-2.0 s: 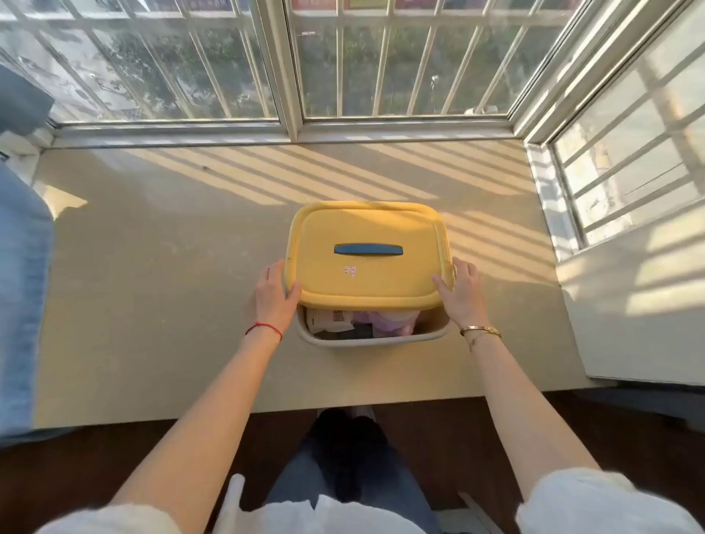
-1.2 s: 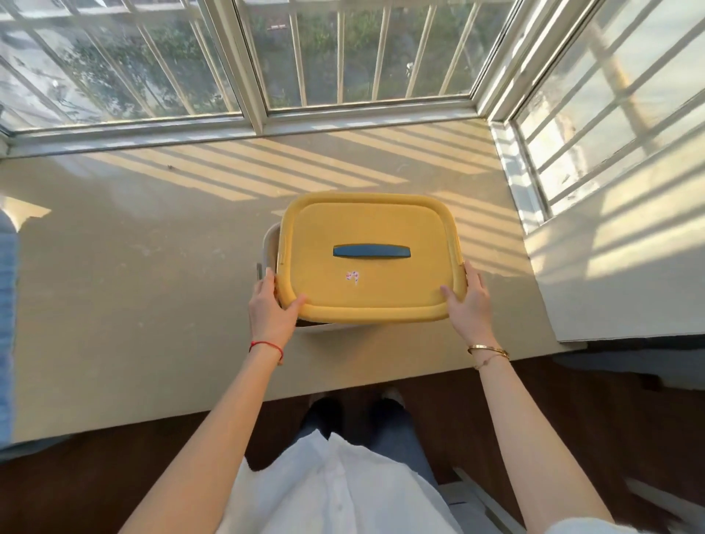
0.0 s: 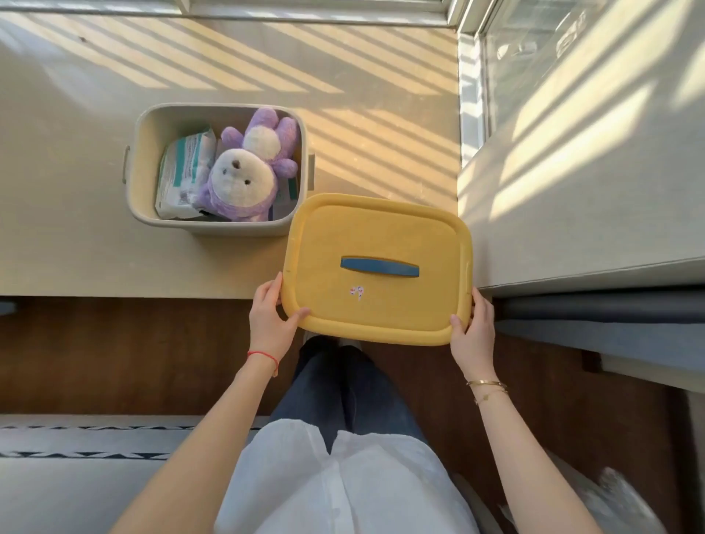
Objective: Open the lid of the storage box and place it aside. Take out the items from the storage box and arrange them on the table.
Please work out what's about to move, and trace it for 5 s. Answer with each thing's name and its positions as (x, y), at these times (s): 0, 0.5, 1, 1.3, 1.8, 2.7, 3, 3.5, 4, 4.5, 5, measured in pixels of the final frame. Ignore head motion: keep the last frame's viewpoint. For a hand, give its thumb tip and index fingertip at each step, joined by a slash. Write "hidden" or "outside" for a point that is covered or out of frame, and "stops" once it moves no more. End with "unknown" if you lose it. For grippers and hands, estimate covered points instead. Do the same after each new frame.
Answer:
yellow lid with blue handle: (378, 269) (374, 261) (375, 245) (377, 245) (390, 255) stops
purple plush toy: (249, 171) (249, 171) (249, 171) (249, 171) (249, 171) (241, 160) (246, 159) (247, 153) (244, 151) (170, 130) outside
teal and white wipes pack with printed label: (184, 174) (184, 174) (184, 174) (184, 174) (184, 174) (183, 165) (194, 170) (202, 170) (187, 169) (82, 153) outside
left hand: (308, 308)/(280, 275) (314, 295)/(289, 269) (321, 272)/(298, 252) (301, 263)/(292, 244) (160, 230)/(151, 208) (164, 173)/(160, 152) (187, 180)/(173, 152) (196, 177)/(169, 138) (176, 171)/(149, 132) (58, 161)/(17, 123) outside
right hand: (455, 316)/(474, 289) (443, 295)/(459, 271) (435, 272)/(450, 249) (427, 264)/(440, 244) (328, 212)/(334, 189) (215, 171)/(262, 144) (229, 174)/(265, 142) (233, 165)/(269, 132) (228, 157)/(280, 140) (148, 132)/(189, 130) outside

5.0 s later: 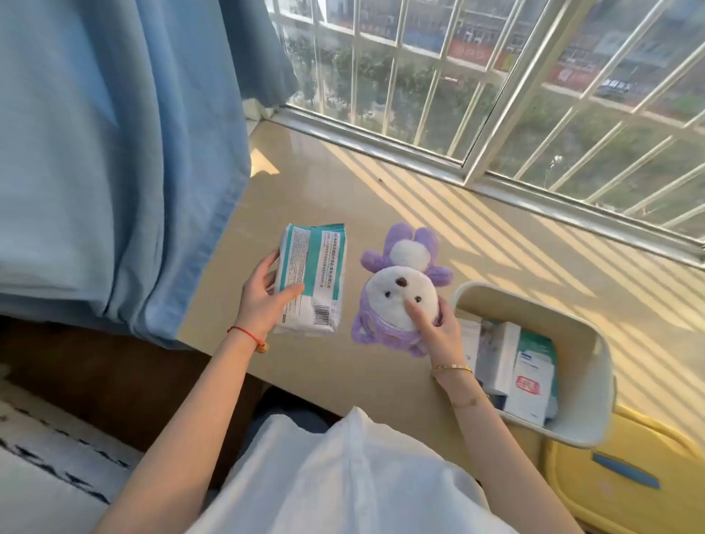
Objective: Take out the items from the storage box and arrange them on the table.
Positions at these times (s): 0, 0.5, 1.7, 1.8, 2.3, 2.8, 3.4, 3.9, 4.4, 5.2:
purple plush toy: (401, 291) (301, 227) (321, 236) stops
teal and white wipes pack with printed label: (312, 277) (230, 211) (267, 225) stops
white and blue carton: (468, 341) (468, 341) (468, 341) (468, 341) (468, 341) (468, 341) (465, 344) (470, 355) (477, 362) (403, 330)
long white carton: (499, 357) (499, 357) (499, 357) (499, 357) (499, 357) (499, 357) (502, 350) (523, 361) (540, 371) (474, 349)
left hand: (302, 287)/(282, 249) (218, 210)/(210, 185) (240, 214)/(240, 201) (234, 217)/(235, 204) (274, 264)/(281, 247) (443, 350)/(446, 329) (466, 354)/(459, 329) (466, 365)/(465, 336) (479, 364)/(465, 335) (398, 335)/(379, 297)
right hand: (407, 303)/(418, 293) (294, 224)/(309, 229) (326, 256)/(342, 251) (329, 266)/(344, 258) (408, 347)/(424, 329) (551, 401)/(563, 384) (490, 359)/(519, 338) (533, 371)/(549, 353) (555, 382)/(568, 366) (492, 367)/(501, 338)

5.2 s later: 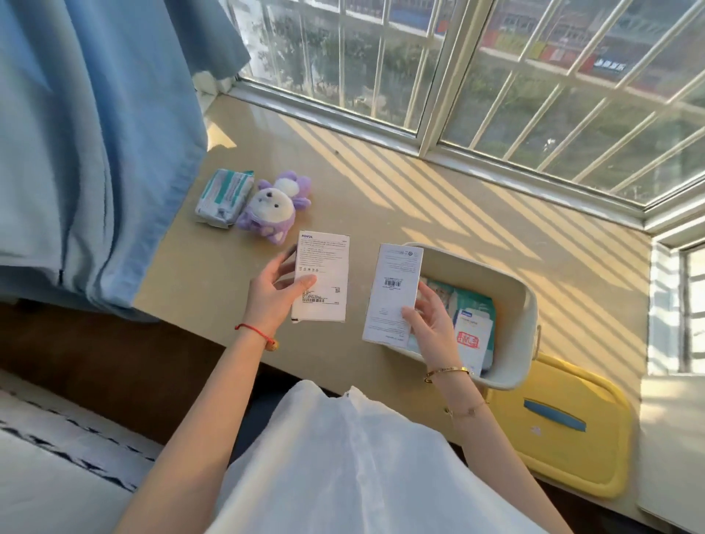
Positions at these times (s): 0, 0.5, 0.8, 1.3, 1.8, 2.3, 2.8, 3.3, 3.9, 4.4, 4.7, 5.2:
white and blue carton: (321, 276) (169, 249) (156, 250) (184, 261) stops
long white carton: (393, 295) (243, 265) (214, 263) (221, 269) stops
long white carton: (406, 290) (406, 290) (406, 290) (406, 290) (406, 290) (406, 290) (406, 290) (406, 290) (406, 296) (417, 316) (414, 311) (415, 291)
white and blue carton with red stamp: (469, 341) (469, 341) (469, 341) (469, 341) (469, 341) (469, 341) (469, 341) (469, 341) (465, 341) (462, 337) (460, 338) (475, 319)
left hand: (312, 279)/(297, 246) (150, 249)/(146, 224) (140, 246)/(139, 228) (170, 257)/(169, 245) (163, 250)/(161, 239) (152, 238)/(161, 226) (294, 279)/(299, 264) (408, 290)/(410, 276) (405, 316)/(392, 286) (418, 329)/(403, 297) (413, 323)/(401, 290) (411, 306)/(398, 270)
right hand: (404, 308)/(416, 283) (241, 277)/(261, 258) (209, 269)/(230, 256) (218, 274)/(236, 263) (226, 277)/(243, 271) (258, 297)/(270, 284) (434, 347)/(447, 335) (490, 335)/(502, 324) (460, 343)/(481, 336) (466, 341)/(483, 337) (456, 345)/(477, 335) (484, 324)/(497, 307)

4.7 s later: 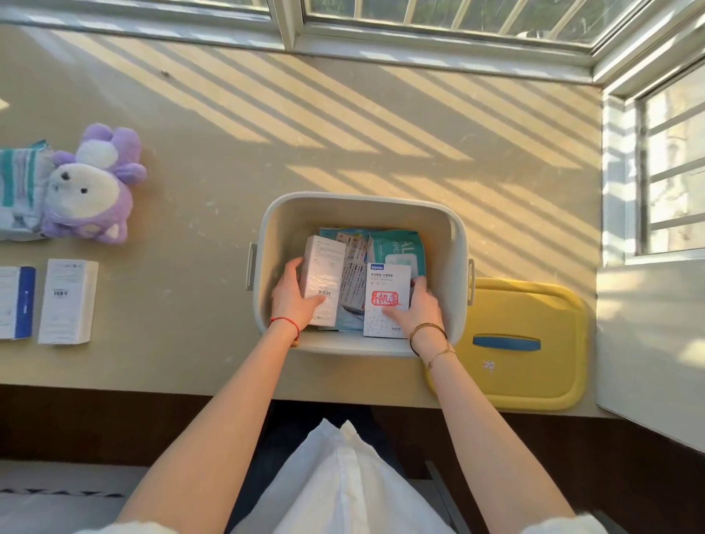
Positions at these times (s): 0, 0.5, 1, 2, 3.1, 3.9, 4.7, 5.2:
long white carton: (323, 281) (296, 274) (104, 348) outside (35, 298) (58, 297) stops
white and blue carton with red stamp: (387, 299) (385, 287) (253, 315) outside outside stops
left hand: (324, 298)/(300, 259) (294, 297)/(264, 250) (102, 382)/(48, 333) outside (7, 317)/(4, 281) outside (119, 328)/(127, 299) (314, 288)/(317, 267)
right hand: (384, 309)/(408, 287) (399, 291)/(413, 262) (261, 325)/(277, 283) outside (67, 319)/(84, 300) (47, 349)/(61, 324) (346, 348)/(364, 320) (399, 296)/(420, 261)

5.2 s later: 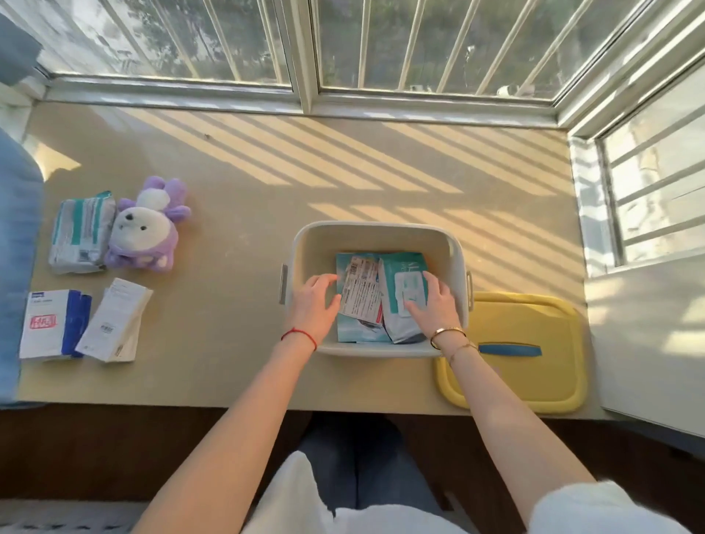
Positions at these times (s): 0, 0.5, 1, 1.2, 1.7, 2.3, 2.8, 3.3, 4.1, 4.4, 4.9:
flat printed packet with red edge: (361, 290) (362, 287) (360, 283) (353, 280) (301, 297) (66, 324) outside outside (114, 311) (178, 324) (203, 331)
teal and white wipes pack with flip cap: (403, 295) (403, 294) (405, 293) (411, 293) (384, 298) (193, 295) (51, 229) (80, 225) stops
left hand: (337, 296)/(338, 279) (352, 302)/(347, 285) (341, 293)/(344, 265) (328, 288)/(335, 257) (280, 321)/(273, 283) (45, 362)/(14, 321) outside outside (73, 331)/(69, 298) (148, 344)/(145, 314) (154, 342)/(150, 319)
right hand: (408, 303)/(424, 273) (391, 308)/(415, 267) (400, 297)/(415, 262) (410, 294)/(424, 261) (385, 308)/(406, 263) (164, 310)/(178, 256) outside/(17, 193) (33, 228)/(45, 195) (169, 309)/(177, 291) (218, 342)/(224, 323) (227, 344)/(234, 325)

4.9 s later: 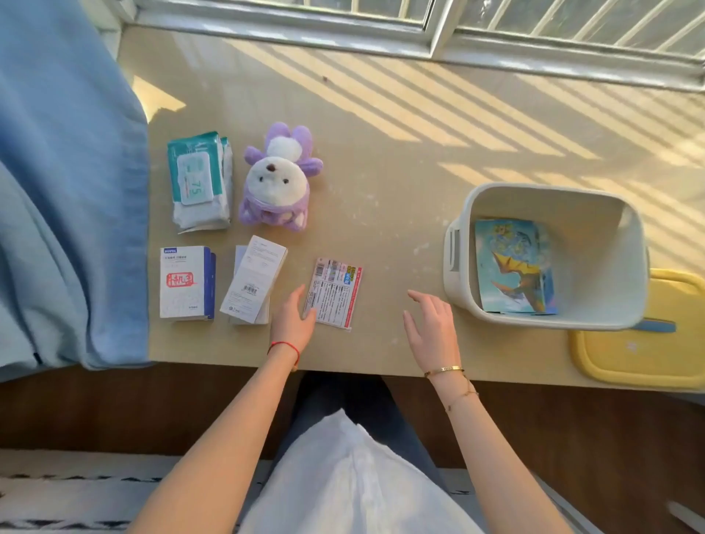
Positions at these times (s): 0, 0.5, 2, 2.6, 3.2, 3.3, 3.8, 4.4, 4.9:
blue illustrated booklet: (513, 266) (513, 266) (524, 266) (601, 266) (632, 270) (630, 270) (504, 235) (373, 184) (366, 195)
flat printed packet with red edge: hidden hidden (503, 274) (517, 263) (533, 263) (531, 264) (406, 266) (321, 283) (331, 285)
left hand: (315, 307)/(302, 283) (373, 298)/(379, 274) (495, 272)/(483, 256) (508, 275)/(495, 260) (508, 279)/(508, 255) (505, 285)/(503, 260) (384, 291)/(369, 265) (300, 295)/(299, 274) (314, 298)/(311, 278)
right hand: (407, 312)/(409, 293) (531, 313)/(538, 294) (557, 273)/(561, 265) (627, 279)/(641, 244) (675, 287)/(697, 247) (677, 285)/(698, 243) (550, 251)/(565, 203) (394, 196)/(404, 175) (382, 207)/(393, 193)

